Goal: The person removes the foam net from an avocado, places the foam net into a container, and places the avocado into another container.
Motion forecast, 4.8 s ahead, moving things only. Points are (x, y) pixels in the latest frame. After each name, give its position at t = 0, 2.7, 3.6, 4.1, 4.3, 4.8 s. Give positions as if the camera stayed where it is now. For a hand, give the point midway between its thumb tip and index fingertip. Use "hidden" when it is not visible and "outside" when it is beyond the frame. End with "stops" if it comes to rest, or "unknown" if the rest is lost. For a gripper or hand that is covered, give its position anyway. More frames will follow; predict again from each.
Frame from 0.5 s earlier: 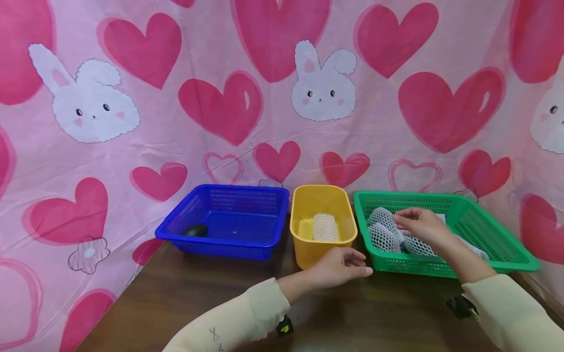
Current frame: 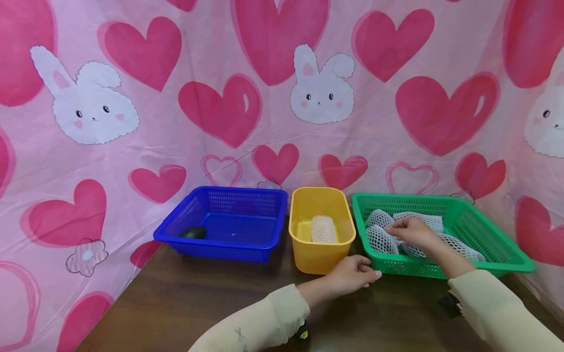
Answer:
dark green avocado: (382, 242) (378, 234) (391, 216) (394, 215) (392, 218) (382, 230)
white foam net: (382, 240) (377, 232) (388, 214) (391, 213) (390, 216) (381, 227)
left hand: (379, 271) (380, 259) (379, 260) (373, 267) (368, 273) (347, 271)
right hand: (392, 231) (383, 247) (397, 223) (397, 223) (395, 226) (383, 237)

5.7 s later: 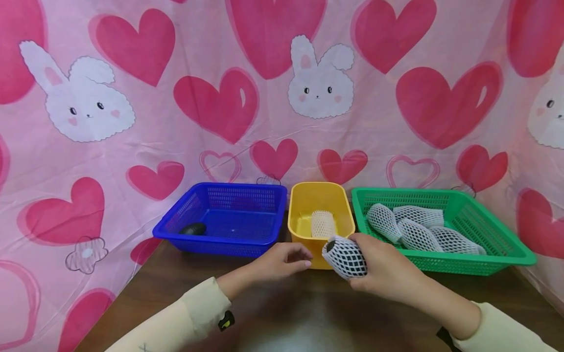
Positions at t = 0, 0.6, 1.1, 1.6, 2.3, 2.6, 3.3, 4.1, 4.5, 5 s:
dark green avocado: (348, 259) (328, 278) (319, 289) (318, 291) (320, 291) (321, 292) (321, 290) (321, 290) (320, 291) (316, 289)
white foam net: (345, 257) (325, 277) (317, 288) (316, 291) (319, 291) stops
left hand: (312, 265) (298, 272) (294, 280) (295, 287) (301, 290) (302, 291) (305, 289) (314, 295) stops
right hand: (347, 265) (330, 283) (321, 294) (320, 296) (321, 293) (329, 296) stops

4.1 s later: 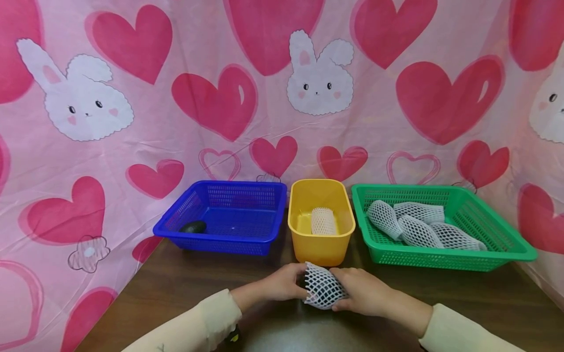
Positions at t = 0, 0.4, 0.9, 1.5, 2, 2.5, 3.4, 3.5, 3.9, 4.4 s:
dark green avocado: (321, 287) (320, 288) (316, 286) (312, 284) (308, 283) (301, 280) (294, 274) stops
white foam net: (323, 286) (323, 287) (323, 286) (321, 284) (321, 283) (328, 281) (348, 266) (349, 265) (343, 256) (328, 217)
left hand: (315, 292) (313, 294) (312, 292) (308, 289) (307, 284) (303, 281) (292, 276) (291, 275) stops
right hand: (328, 297) (329, 298) (332, 295) (334, 294) (338, 294) (346, 289) (366, 276) (366, 275) (359, 265) (342, 228)

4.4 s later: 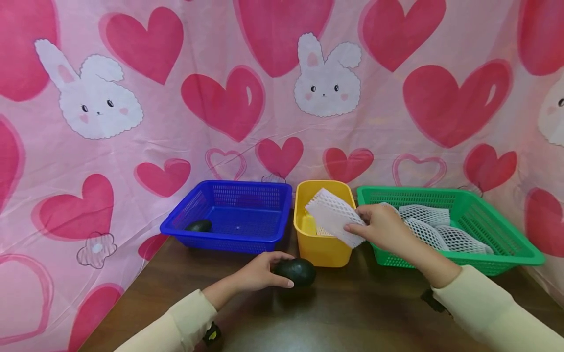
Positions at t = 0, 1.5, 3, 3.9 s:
dark green avocado: (296, 273) (294, 274) (292, 273) (284, 264)
white foam net: (335, 217) (317, 206) (309, 216) (309, 216)
left hand: (293, 275) (292, 276) (289, 276) (282, 266)
right hand: (349, 228) (322, 215) (312, 226) (314, 210)

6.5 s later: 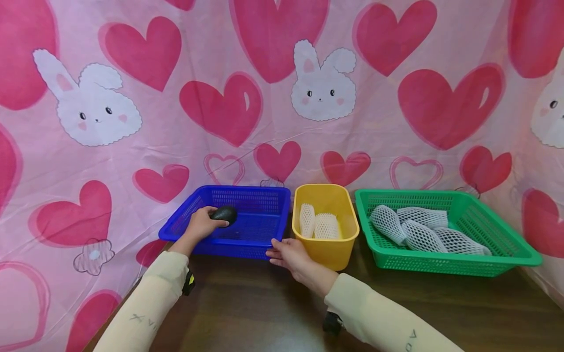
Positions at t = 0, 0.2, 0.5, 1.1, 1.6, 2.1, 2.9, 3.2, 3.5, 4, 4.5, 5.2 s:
dark green avocado: (224, 216) (221, 218) (221, 220) (222, 226) (223, 228) stops
left hand: (220, 217) (218, 219) (218, 222) (220, 231) (220, 233) (220, 232) (220, 235) (220, 235) (220, 233) (220, 230) (219, 228) (236, 220)
right hand: (272, 244) (273, 244) (272, 243) (272, 243) (272, 244) (272, 244) (272, 243) (272, 243) (272, 245) (272, 250) (279, 253) (312, 236)

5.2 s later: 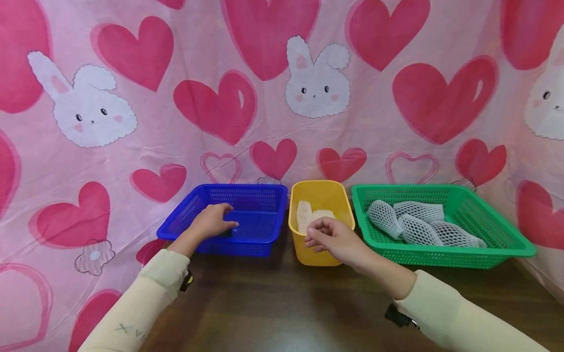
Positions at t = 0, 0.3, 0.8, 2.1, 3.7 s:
left hand: (233, 219) (248, 219) (281, 229) (366, 259) (376, 246)
right hand: (307, 232) (328, 220) (361, 208) (415, 206) (417, 226)

